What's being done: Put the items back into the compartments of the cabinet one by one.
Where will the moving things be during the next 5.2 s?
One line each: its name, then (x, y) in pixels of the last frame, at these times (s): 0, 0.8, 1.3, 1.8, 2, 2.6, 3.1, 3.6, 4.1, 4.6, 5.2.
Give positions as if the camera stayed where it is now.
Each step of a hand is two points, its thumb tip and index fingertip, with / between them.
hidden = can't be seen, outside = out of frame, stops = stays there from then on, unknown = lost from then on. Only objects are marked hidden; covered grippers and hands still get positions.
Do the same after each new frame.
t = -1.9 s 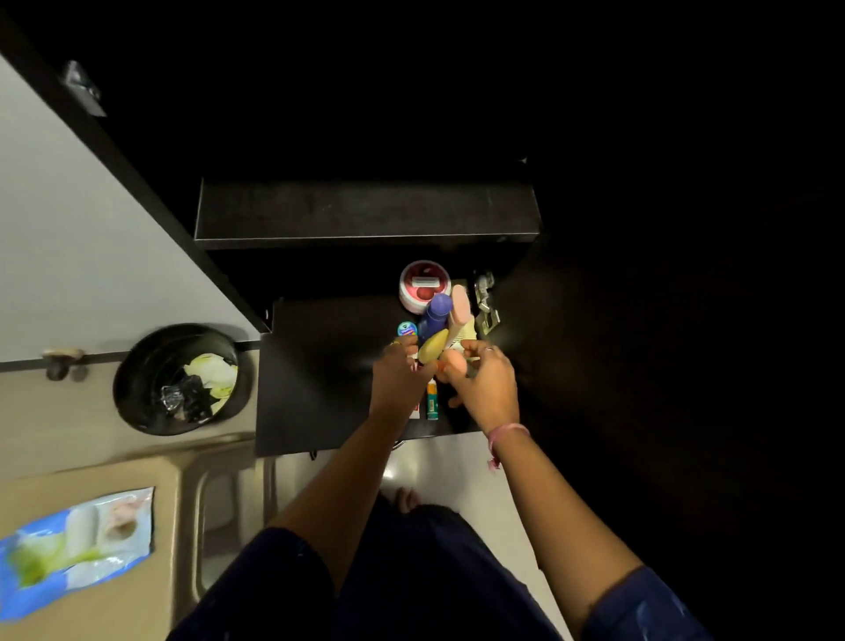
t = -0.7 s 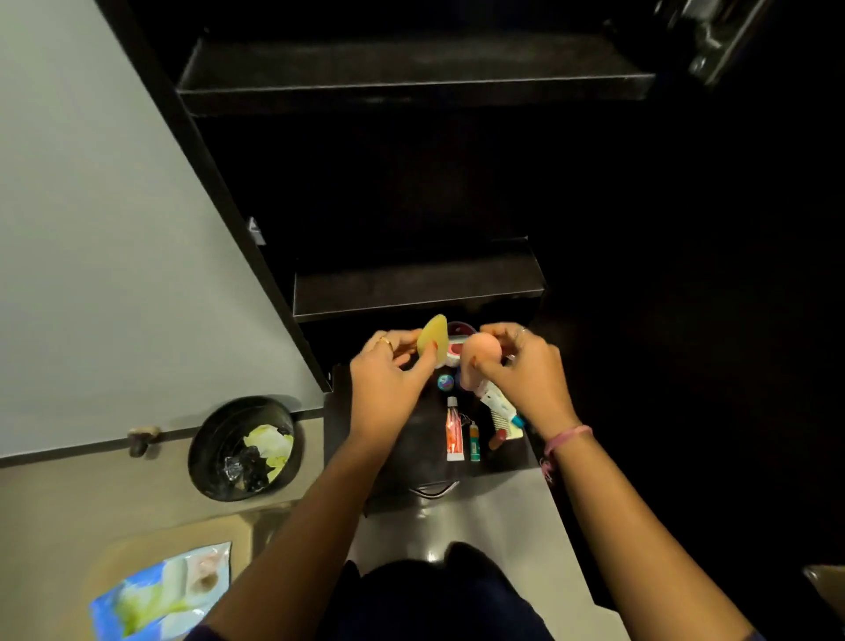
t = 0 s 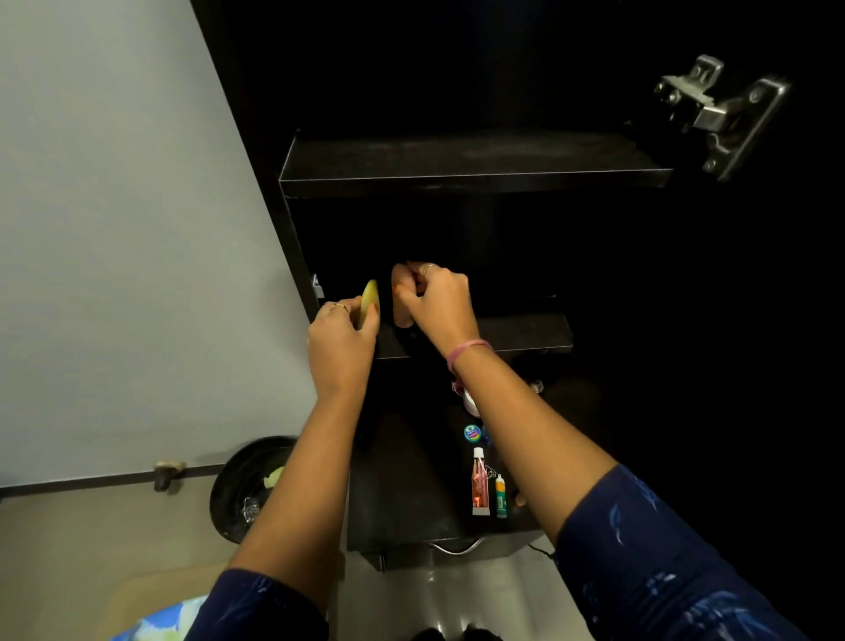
blue Nivea lotion bottle: (496, 418) (496, 418) (496, 418) (496, 418) (497, 417) (504, 402) (463, 291) (448, 297) stops
pink Vaseline lotion bottle: (516, 413) (516, 413) (516, 413) (516, 413) (516, 413) (526, 393) (517, 299) (492, 285) stops
left hand: (373, 304)/(363, 302) (373, 314)/(350, 299) (377, 358)/(366, 346) (478, 432)/(466, 412) (501, 432)/(484, 398) (515, 412)/(507, 384) (482, 295)/(461, 266) (462, 281)/(435, 265) (468, 284)/(432, 261) (460, 300)/(420, 263) (494, 447)/(480, 431)
right hand: (401, 273)/(402, 275) (399, 309)/(414, 288) (476, 370)/(480, 352) (538, 430)/(542, 410) (515, 420)/(528, 393) (519, 402)/(529, 385) (527, 292)/(534, 267) (500, 279)/(504, 268) (500, 286)/(508, 271) (554, 357)/(552, 345) (532, 494)/(530, 476)

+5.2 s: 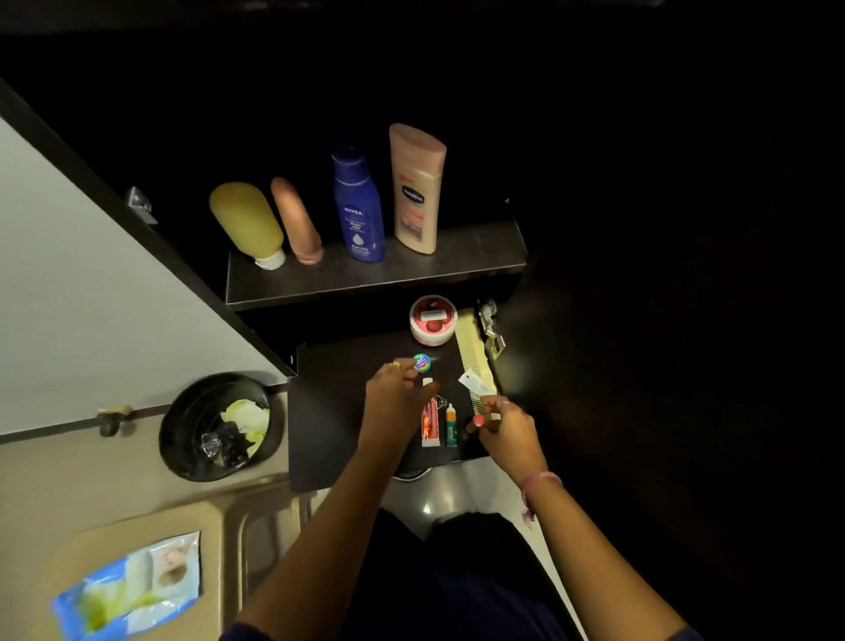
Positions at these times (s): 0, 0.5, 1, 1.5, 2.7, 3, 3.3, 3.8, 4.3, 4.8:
orange lip balm stick: (475, 423) (482, 412) (495, 217) (474, 208) (472, 217) stops
pink cream jar with white lid: (433, 320) (433, 320) (433, 320) (433, 320) (432, 319) (411, 346) (359, 369) hidden hidden hidden
left hand: (435, 385)/(421, 367) (445, 407)/(437, 404) (416, 406)/(414, 427) (408, 406)/(416, 424) (451, 335)/(419, 320) (437, 374)/(395, 307) (397, 433)/(331, 305) unknown
right hand: (481, 425)/(481, 405) (475, 422)/(471, 405) (480, 229)/(496, 208) (471, 225)/(481, 202) (453, 360)/(461, 337) (413, 385)/(454, 325) (365, 439)/(399, 344) unknown

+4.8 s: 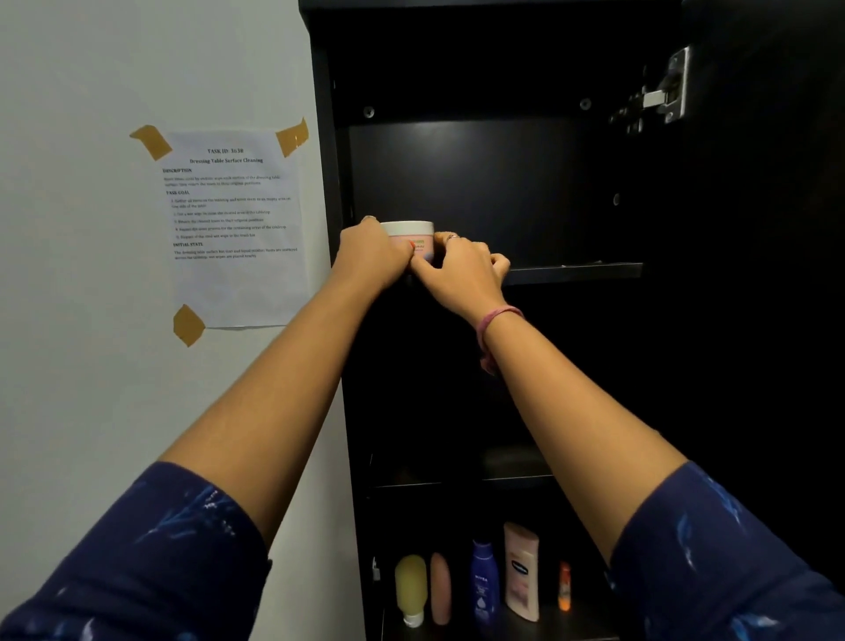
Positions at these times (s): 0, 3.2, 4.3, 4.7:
pair of yellow and blue combs: hidden outside (470, 435) (459, 443)
white tube with teal cap: hidden outside (535, 414) (508, 426)
left hand: (409, 243)/(379, 229) outside (418, 450)/(416, 435) (413, 450)/(398, 448)
right hand: (415, 249)/(431, 243) outside (550, 424)/(549, 412) (524, 429)/(523, 414)

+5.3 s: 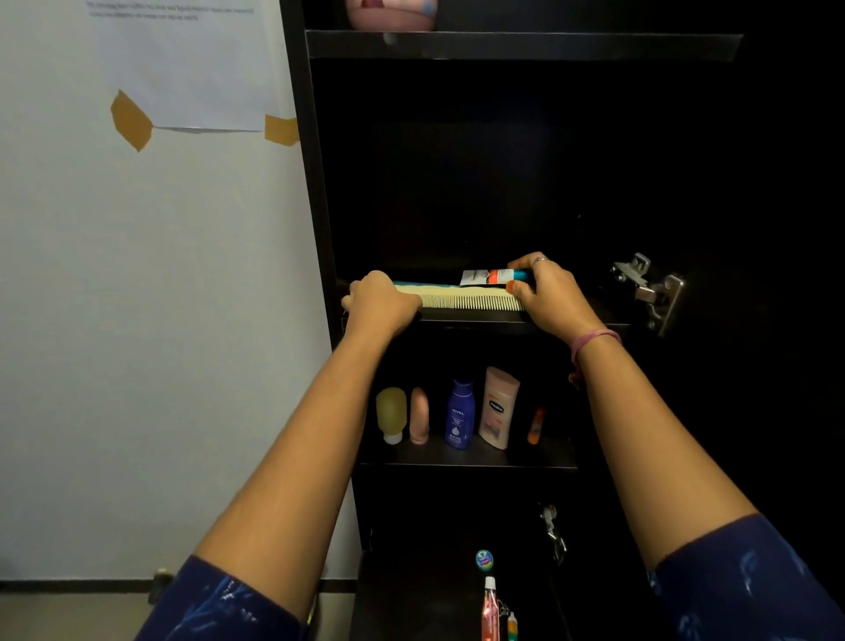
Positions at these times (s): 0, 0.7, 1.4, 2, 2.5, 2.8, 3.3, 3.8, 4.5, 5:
white tube with teal cap: (495, 278) (486, 75) (514, 30) stops
red tube with white cap: (490, 611) (490, 611) (490, 611) (490, 611) (492, 601) (493, 607) (480, 594) (473, 536) (552, 76) outside
small green and orange tube: (512, 628) (512, 628) (512, 628) (512, 628) (512, 627) (512, 625) (534, 585) (531, 513) (672, 82) outside
left hand: (416, 299)/(388, 288) (427, 280)/(406, 244) (414, 281)/(411, 255) (468, 511)/(474, 501) (502, 605)/(487, 602) (506, 609)/(481, 601) (486, 601)/(480, 591) (483, 531)/(473, 505) (544, 123)/(548, 54) outside
right hand: (510, 278)/(512, 261) (517, 82)/(519, 45) (589, 41)/outside (546, 526)/(531, 511) (503, 640)/(513, 624) (510, 634)/(508, 628) (526, 598)/(535, 572) (527, 513)/(546, 492) (650, 87)/(683, 51) outside

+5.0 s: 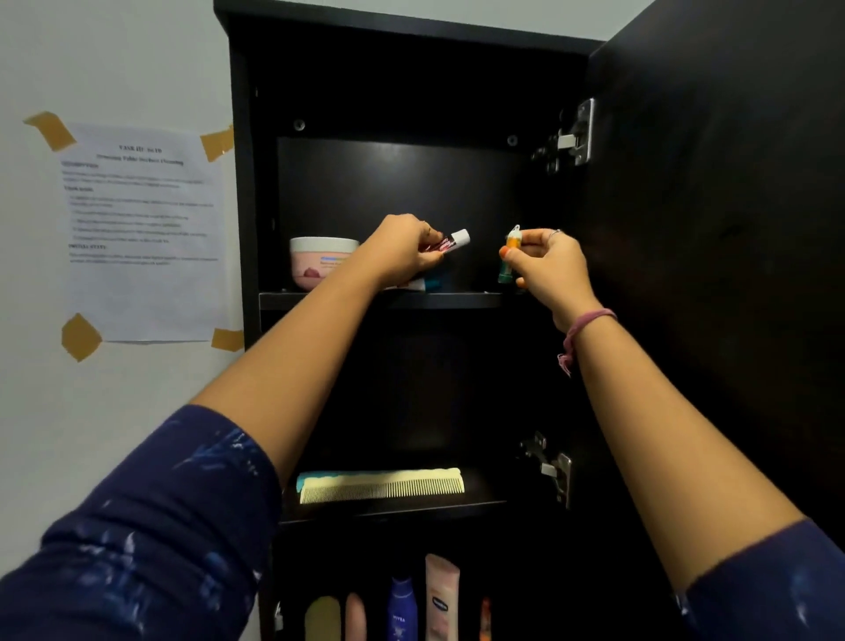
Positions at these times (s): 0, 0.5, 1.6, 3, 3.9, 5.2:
red tube with white cap: (442, 244) (441, 275) (442, 288) stops
small green and orange tube: (510, 255) (486, 281) (498, 285) stops
small round blue tin: outside outside outside outside outside (482, 476)
left hand: (438, 254)/(438, 254) (432, 274)/(435, 266) (426, 391)/(440, 373) outside outside outside
right hand: (501, 248)/(508, 239) (476, 277)/(478, 273) (546, 362)/(535, 336) outside outside (483, 495)/(505, 473)

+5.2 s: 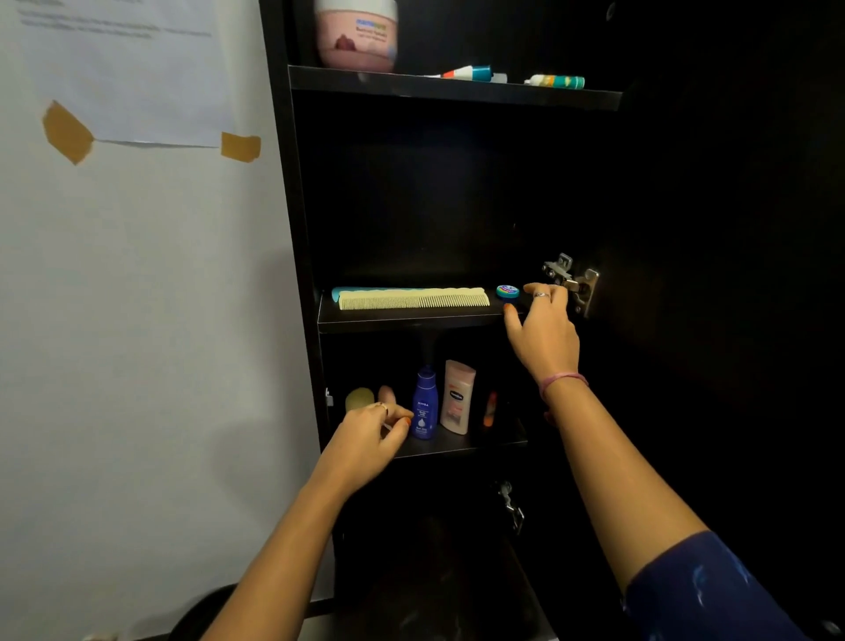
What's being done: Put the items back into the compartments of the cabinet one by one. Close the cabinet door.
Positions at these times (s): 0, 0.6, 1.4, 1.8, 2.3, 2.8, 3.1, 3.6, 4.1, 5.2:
dark mirrored cabinet door: (726, 291) (726, 291) (770, 318) (738, 334) (686, 321) (487, 320) (500, 296) (505, 267) (489, 249) (469, 256)
left hand: (407, 418)/(413, 410) (365, 524)/(379, 511) outside outside (127, 628)/(144, 633) (123, 561)/(141, 564) (188, 500)/(212, 480) (327, 502)/(310, 423) (323, 444)/(309, 390) (234, 412)/(224, 366)
right hand: (510, 305)/(530, 289) (624, 449)/(659, 415) outside outside outside/(621, 590) (324, 450)/(359, 449) (307, 428)/(342, 403) (315, 406)/(321, 361) (314, 371)/(316, 338) (291, 367)/(305, 323)

